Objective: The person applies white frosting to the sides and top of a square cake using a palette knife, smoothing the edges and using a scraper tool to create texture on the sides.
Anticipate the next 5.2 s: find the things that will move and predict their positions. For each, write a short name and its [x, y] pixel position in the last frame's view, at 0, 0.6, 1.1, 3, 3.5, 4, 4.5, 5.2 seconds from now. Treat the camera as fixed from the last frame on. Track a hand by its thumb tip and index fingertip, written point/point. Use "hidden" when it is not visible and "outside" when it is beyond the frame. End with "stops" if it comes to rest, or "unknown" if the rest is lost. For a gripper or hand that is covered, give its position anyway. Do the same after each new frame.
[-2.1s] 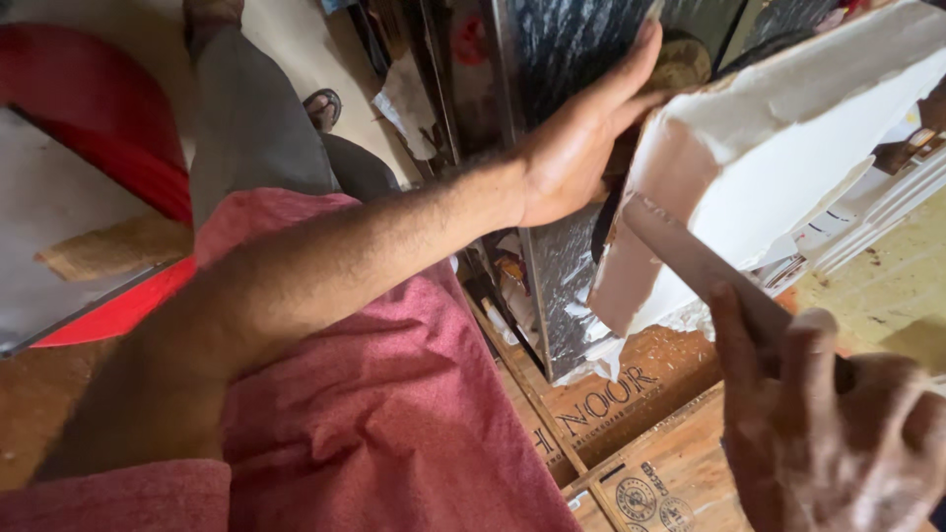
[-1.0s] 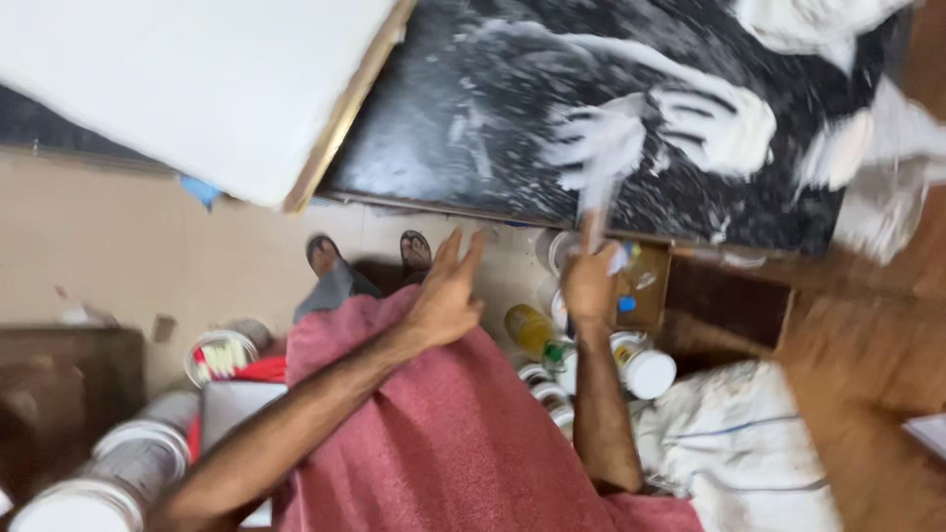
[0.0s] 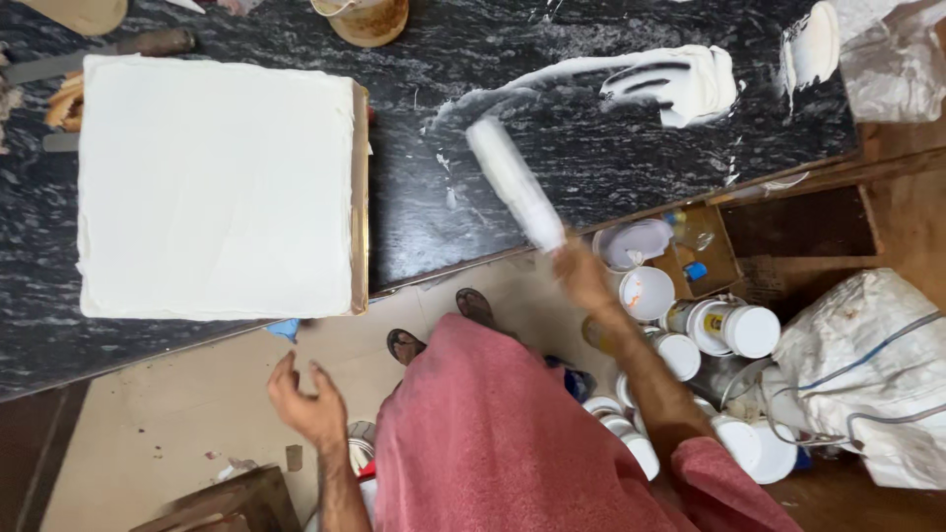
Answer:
blue-handled palette knife: [535, 214] [446, 185] [554, 163] [563, 213] stops
frayed beige rag: [6, 96] [6, 96] [6, 96] [6, 96] [119, 200] [227, 298] [329, 391] [314, 359]
left hand: [313, 364]/[291, 353] [270, 391]/[248, 383] [262, 421]/[247, 413] outside unknown
right hand: [568, 243]/[571, 220] [493, 227]/[493, 196] [562, 256]/[562, 219] [391, 299]/[406, 290] [347, 316]/[360, 301] [374, 312]/[375, 300] [268, 377]/[269, 348] [390, 395]/[390, 363]

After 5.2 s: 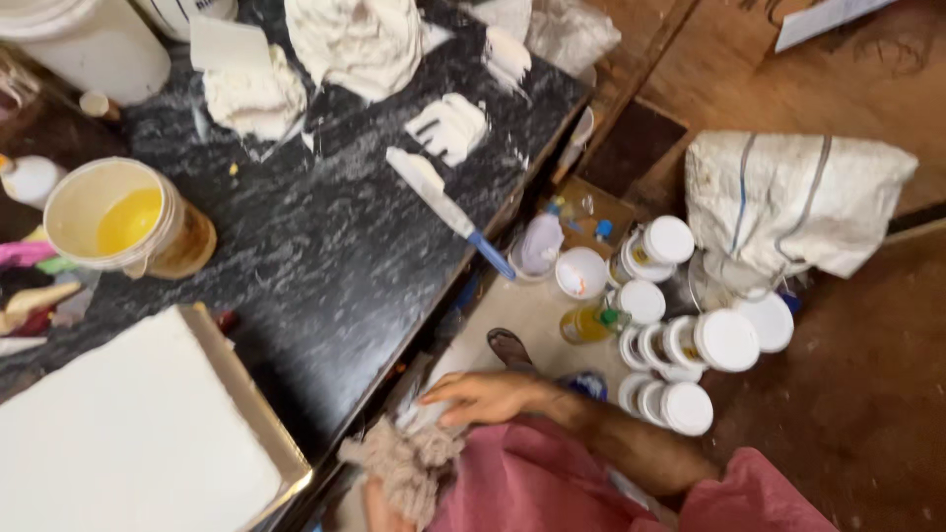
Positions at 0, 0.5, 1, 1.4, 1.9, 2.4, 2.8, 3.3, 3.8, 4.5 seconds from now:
square white frosted cake on gold board: [133, 443] [133, 443] [133, 443] [133, 443] [133, 443] [133, 443] [133, 443] [133, 443] [133, 443] outside
frayed beige rag: [402, 461] [427, 344] [443, 325] [456, 309] [523, 282] [473, 458] outside outside stops
long black-handled knife: hidden outside outside outside [435, 247] [556, 458] [572, 468] outside outside [151, 403]
left hand: [382, 437]/[405, 417] [416, 324]/[428, 314] unknown
right hand: [448, 412]/[430, 394] outside outside outside [553, 276]/[543, 271] [618, 449]/[632, 442] [641, 407]/[639, 400] outside outside [304, 372]/[245, 361]

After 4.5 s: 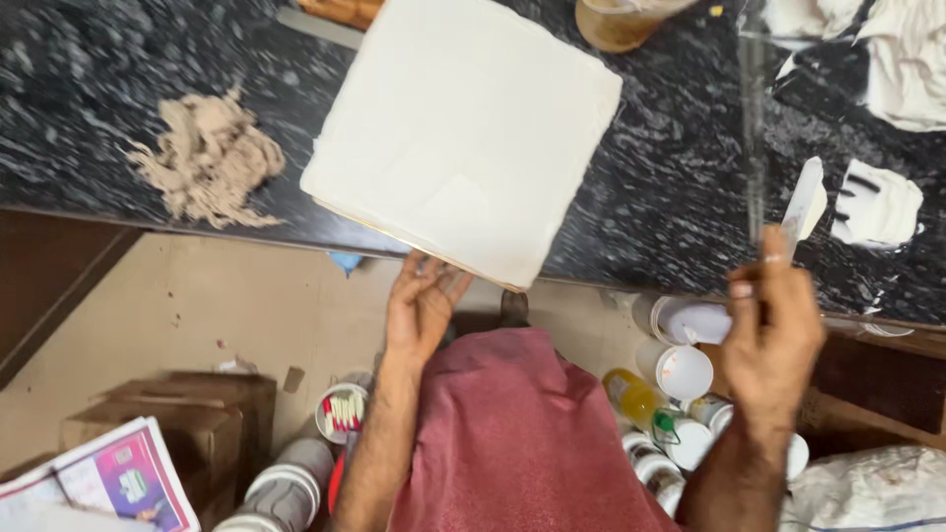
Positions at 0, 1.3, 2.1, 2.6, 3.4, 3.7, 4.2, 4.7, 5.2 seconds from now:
square white frosted cake on gold board: [466, 136] [466, 176] [482, 148] [481, 157] [482, 170] [486, 169] [493, 179] [497, 156] [500, 153]
long black-handled knife: [755, 170] [540, 276] [673, 284] [690, 225] [625, 239] [695, 234] [610, 237] [511, 255] [659, 165]
left hand: [429, 278]/[427, 243] [435, 296]/[436, 234] [395, 273]/[406, 228] [413, 288]/[423, 236] [465, 298]/[477, 266] [354, 261]/[415, 232] [359, 265]/[437, 230] [359, 261]/[429, 221] [363, 258]/[398, 215]
right hand: [750, 278]/[769, 224] [594, 343]/[581, 307] [669, 340]/[678, 309] [696, 289]/[700, 254] [638, 308]/[629, 271] [699, 304]/[709, 268] [638, 312]/[639, 276] [575, 316]/[558, 281] [679, 207]/[680, 174]

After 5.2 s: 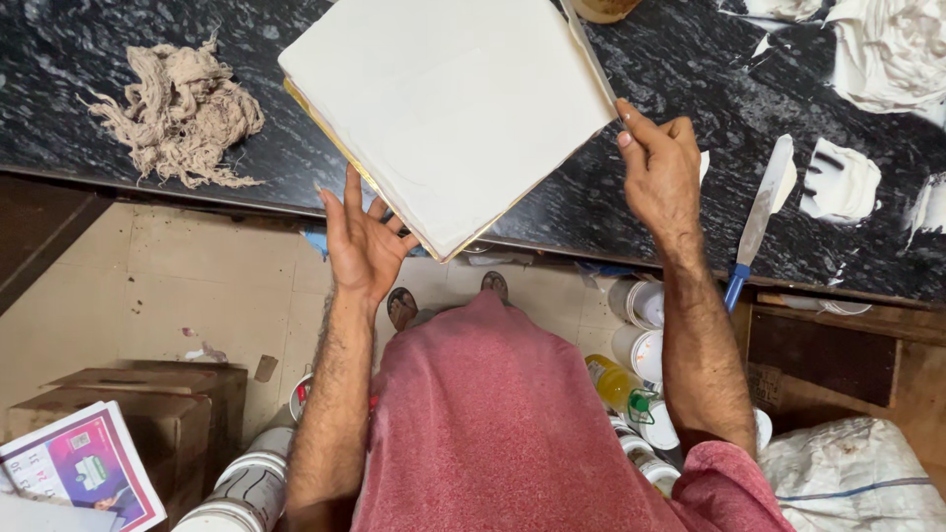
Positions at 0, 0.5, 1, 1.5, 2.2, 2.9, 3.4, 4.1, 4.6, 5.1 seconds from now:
square white frosted cake on gold board: [451, 96] [453, 95] [452, 98] [447, 104] [455, 109] [443, 129] [450, 132] [438, 132] [437, 143] [438, 146]
long black-handled knife: [599, 77] [529, 95] [434, 159] [595, 111] [434, 194] [632, 163] [512, 188] [644, 164] [618, 180] [455, 224]
left hand: [315, 195]/[351, 162] [328, 190]/[358, 156] [322, 190]/[356, 156] [317, 188]/[352, 157] [336, 201]/[374, 172] [302, 220]/[396, 195] [323, 224]/[411, 200] [305, 238]/[395, 208] [274, 217]/[364, 178] [303, 225]/[380, 189]
right hand: [622, 136]/[621, 104] [564, 146]/[557, 118] [508, 215]/[489, 188] [620, 170]/[617, 139] [503, 260]/[482, 228] [653, 237]/[657, 203] [559, 260]/[553, 225] [651, 237]/[660, 199] [632, 250]/[636, 214] [515, 294]/[506, 258]

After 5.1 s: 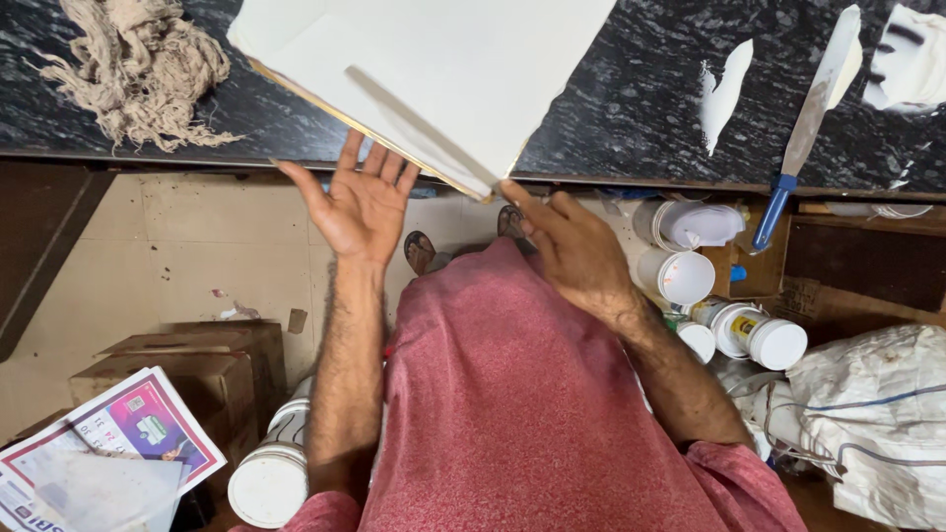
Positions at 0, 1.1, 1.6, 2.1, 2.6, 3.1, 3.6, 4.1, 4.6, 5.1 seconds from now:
square white frosted cake on gold board: [421, 59] [442, 58] [425, 59] [440, 56] [438, 67] [450, 62] [434, 66] [432, 65] [441, 65] [439, 68]
long black-handled knife: [451, 151] [559, 88] [478, 118] [667, 72] [596, 88] [433, 190] [647, 66] [448, 147] [638, 72] [636, 77]
left hand: [282, 172]/[366, 121] [272, 177]/[368, 123] [337, 179]/[409, 144] [269, 177]/[355, 135] [279, 174]/[365, 129] [281, 172]/[372, 124] [284, 175]/[370, 130] [300, 175]/[382, 131] [325, 181]/[411, 147] [274, 176]/[372, 135]
right hand: [526, 224]/[513, 184] [606, 167]/[602, 123] [556, 204]/[541, 163] [683, 154]/[690, 109] [629, 172]/[628, 127] [517, 248]/[499, 210] [665, 145]/[669, 99] [521, 223]/[508, 185] [654, 153]/[658, 105] [657, 153]/[659, 108]

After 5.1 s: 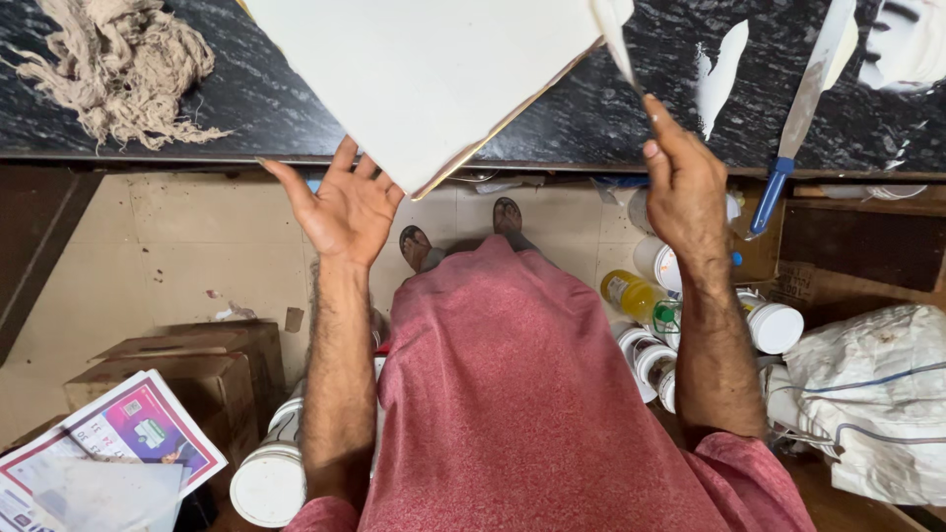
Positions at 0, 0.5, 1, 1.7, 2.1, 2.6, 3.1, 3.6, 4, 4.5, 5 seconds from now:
square white frosted cake on gold board: [429, 59] [437, 63] [443, 46] [509, 18] outside [496, 2] [506, 30] outside [475, 1] outside [525, 16]
long black-handled knife: [627, 66] [428, 141] [725, 35] outside [492, 46] [532, 114] [595, 163] [632, 96] [576, 25] [504, 79] [575, 186]
left hand: [263, 170]/[362, 128] [271, 170]/[371, 121] [296, 164]/[389, 124] [279, 130]/[337, 58] [277, 103]/[323, 38] [287, 107]/[327, 40] [255, 126]/[303, 53] [338, 144]/[376, 85] [296, 138]/[329, 72] [282, 121]/[311, 43] [279, 115]/[327, 51]
right hand: [648, 142]/[650, 97] [509, 213]/[489, 169] [709, 133]/[718, 83] [741, 104]/[767, 43] [583, 93]/[551, 61] [621, 124]/[572, 110] [661, 224]/[635, 194] [650, 164]/[646, 125] [659, 107]/[637, 65] [607, 98]/[537, 89] [659, 221]/[633, 189]

